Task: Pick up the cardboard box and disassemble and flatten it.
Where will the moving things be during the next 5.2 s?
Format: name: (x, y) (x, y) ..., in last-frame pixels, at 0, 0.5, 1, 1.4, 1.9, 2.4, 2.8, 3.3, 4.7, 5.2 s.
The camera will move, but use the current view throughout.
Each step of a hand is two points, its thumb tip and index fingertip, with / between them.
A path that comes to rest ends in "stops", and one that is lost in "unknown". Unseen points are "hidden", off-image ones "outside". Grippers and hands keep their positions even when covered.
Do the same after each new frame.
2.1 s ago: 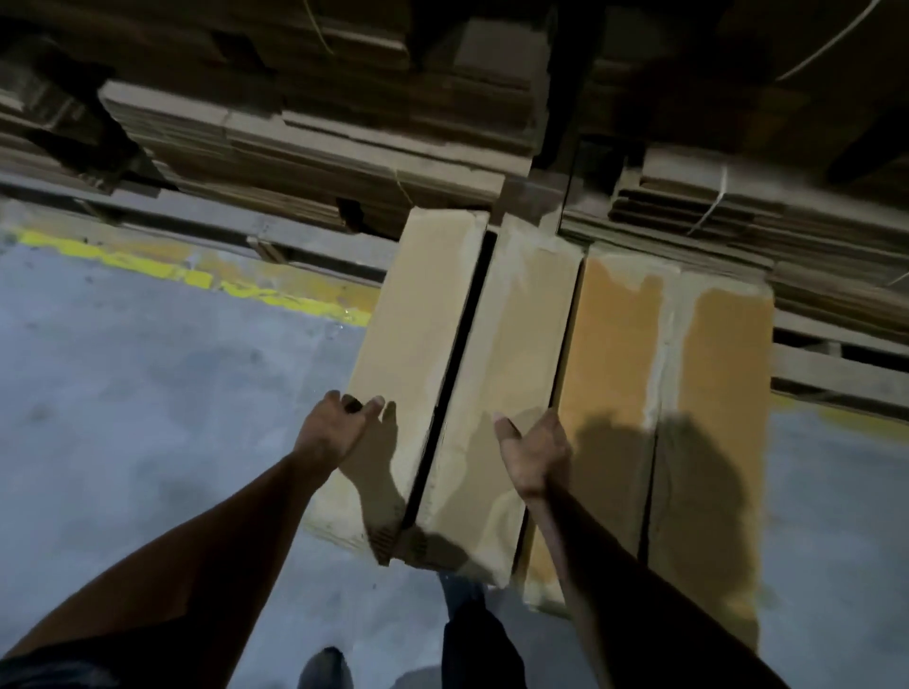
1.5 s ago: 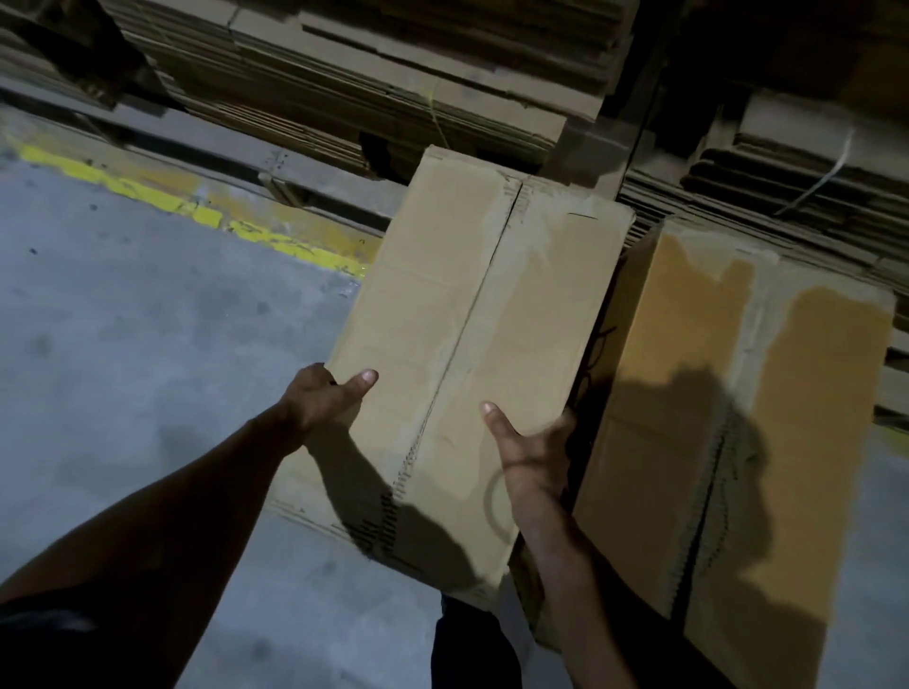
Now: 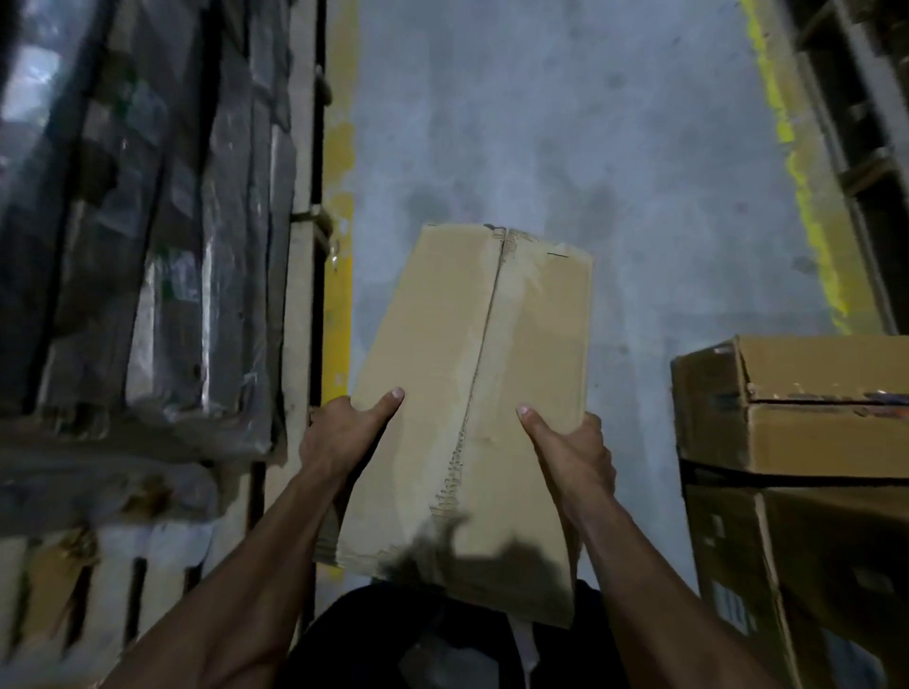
tan cardboard box with orange tape: (469, 405) (454, 408) (453, 418) (448, 432) (446, 441) (434, 444) (415, 549) (406, 575) (386, 604) (422, 542)
left hand: (399, 383)/(360, 410) (393, 418)/(380, 436) (401, 438)/(386, 444) (405, 494)/(387, 462) (406, 542)/(390, 486) (390, 514)/(371, 463) (364, 523)/(349, 468) (341, 505)/(331, 453) (314, 529)/(276, 483) (362, 498)/(322, 454)
right hand: (526, 402)/(574, 416) (490, 414)/(535, 412) (483, 431)/(524, 426) (484, 500)/(515, 478) (473, 550)/(502, 503) (467, 522)/(495, 484) (457, 548)/(492, 519) (464, 523)/(496, 483) (465, 549)/(516, 516) (469, 528)/(522, 497)

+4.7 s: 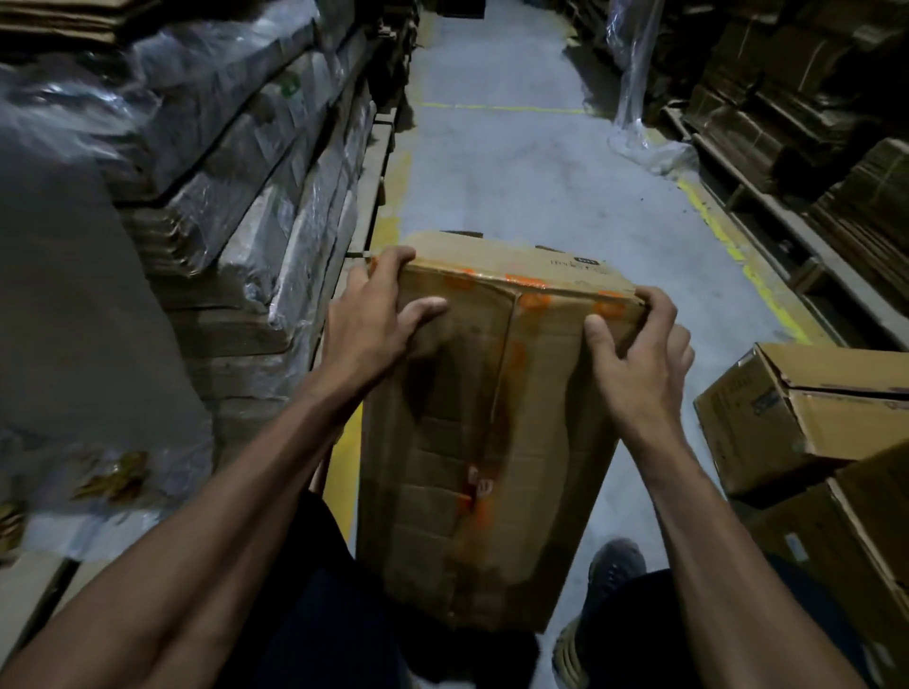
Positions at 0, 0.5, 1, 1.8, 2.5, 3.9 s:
tan cardboard box with orange tape: (490, 426) (502, 433) (504, 385) (505, 426) (502, 422) (494, 429)
left hand: (441, 292)/(410, 247) (452, 353)/(398, 342) (444, 398)/(411, 419) (505, 441)/(502, 419) (488, 436)/(465, 422) (425, 443)/(410, 454)
right hand: (597, 314)/(643, 285) (565, 391)/(605, 398) (547, 415)/(579, 436) (550, 456)/(593, 447) (548, 455)/(592, 446) (493, 431)/(505, 398)

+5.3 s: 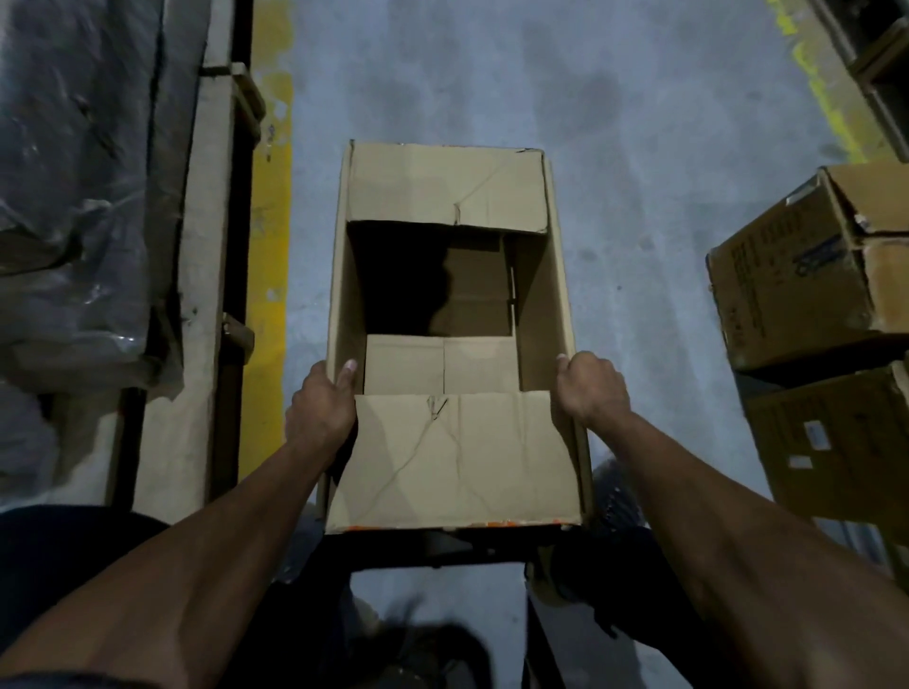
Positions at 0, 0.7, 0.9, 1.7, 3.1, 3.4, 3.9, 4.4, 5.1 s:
tan cardboard box with orange tape: (452, 341) (430, 282) (425, 280) (422, 297) (409, 346) (418, 309) (427, 325) (416, 320) (418, 340)
left hand: (349, 359)/(335, 368) (412, 332)/(392, 324) (416, 329)/(392, 326) (396, 472)/(406, 457) (343, 189)/(412, 181) (434, 105)/(434, 102) (464, 180)/(447, 166) (445, 188)/(440, 143) (315, 371)/(288, 350)
right hand: (564, 351)/(571, 376) (568, 323)/(558, 338) (549, 347)/(547, 342) (543, 405)/(558, 398) (520, 332)/(551, 319) (521, 331)/(550, 312) (516, 331)/(547, 313) (518, 330)/(546, 313) (513, 381)/(532, 362)

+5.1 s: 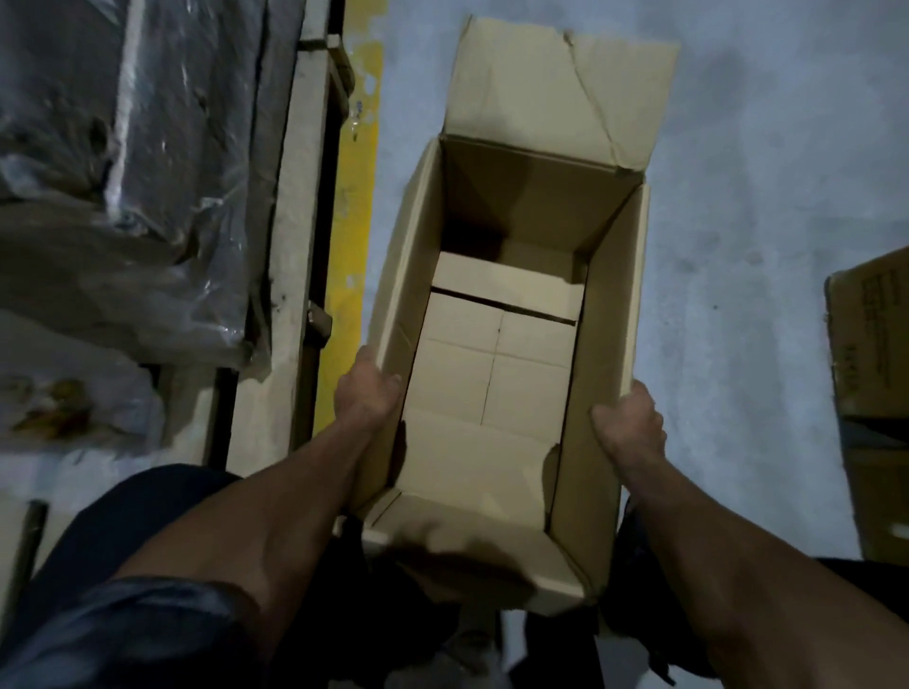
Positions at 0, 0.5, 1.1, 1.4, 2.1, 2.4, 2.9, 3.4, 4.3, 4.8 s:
tan cardboard box with orange tape: (500, 355) (511, 354) (563, 361) (620, 367) (574, 308) (578, 312) (596, 329) (603, 356) (708, 387) (825, 466)
left hand: (395, 374)/(369, 349) (406, 368)/(390, 360) (398, 347)/(365, 326) (461, 370)/(420, 267) (594, 493)/(595, 430) (591, 501)/(539, 491) (602, 415)/(592, 375) (452, 254)/(357, 172) (512, 361)/(496, 322) (706, 622)/(620, 431)
right hand: (597, 412)/(617, 391) (618, 417)/(624, 398) (757, 446)/(765, 418) (834, 459)/(832, 421) (836, 395)/(863, 368) (845, 390)/(874, 370) (821, 392)/(851, 368) (812, 442)/(833, 391) (862, 405)/(907, 369) outside

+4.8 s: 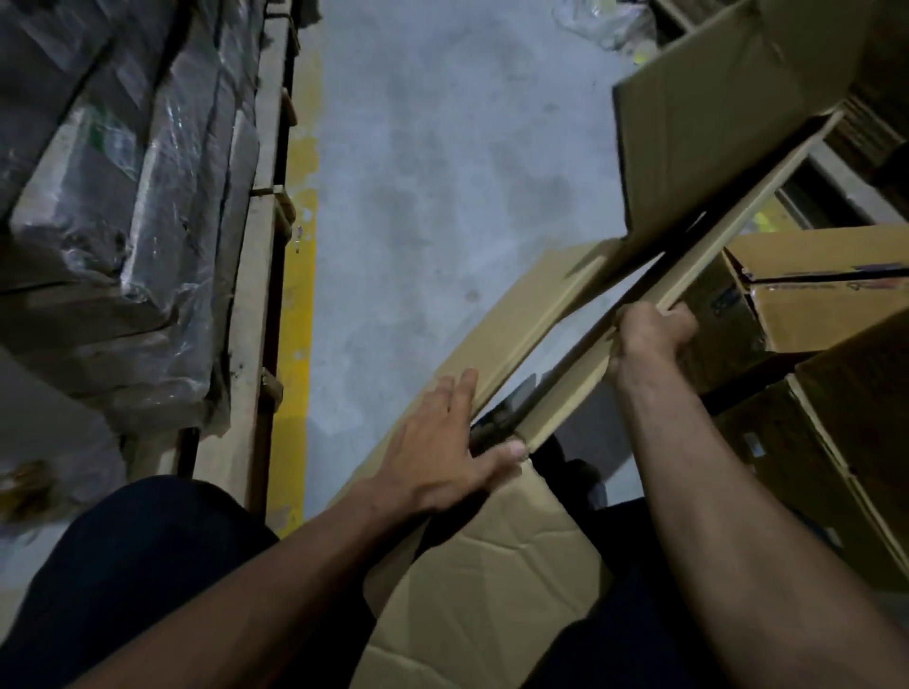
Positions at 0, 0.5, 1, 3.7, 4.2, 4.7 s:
tan cardboard box with orange tape: (575, 355) (620, 325) (479, 297) outside outside outside
left hand: (523, 446)/(470, 363) (493, 424)/(485, 400) (462, 311)/(438, 321) outside outside outside
right hand: (627, 317)/(639, 292) (629, 321)/(665, 307) (529, 340)/(535, 341) outside unknown

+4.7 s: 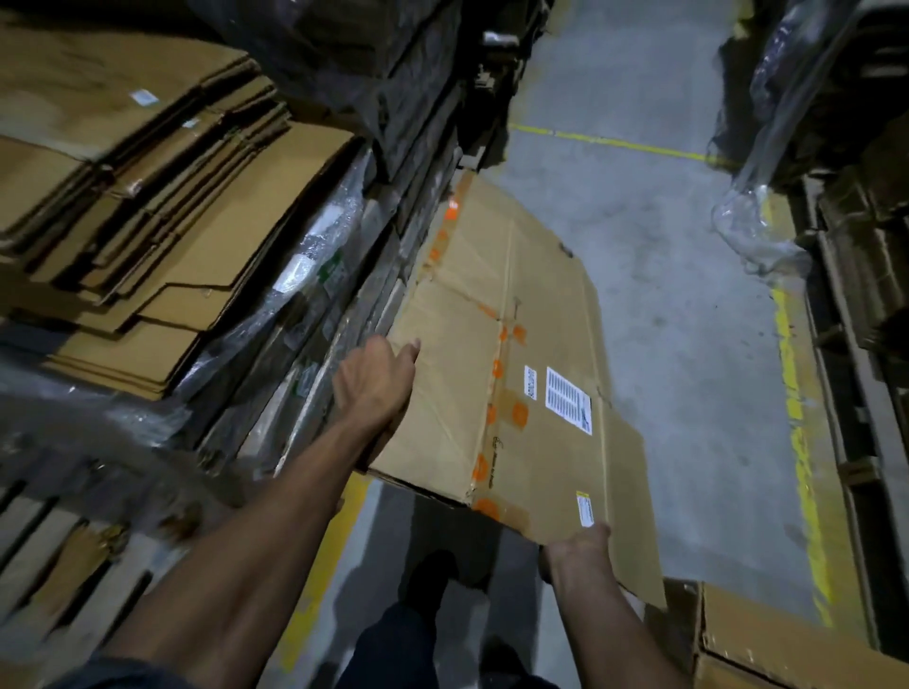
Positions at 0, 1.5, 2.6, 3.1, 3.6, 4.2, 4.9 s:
tan cardboard box with orange tape: (508, 369) (23, 133) (6, 40) outside outside outside outside
left hand: (410, 336)/(383, 360) outside/(8, 279) outside (58, 140)/outside (59, 158)/outside (100, 141)/(58, 132) (401, 204)/(398, 212)
right hand: (550, 527)/(576, 519) (278, 184)/(261, 184) (146, 17)/(169, 51) (139, 108)/(144, 93) (101, 103)/(91, 87) (207, 125)/(209, 109) (465, 239)/(497, 241)

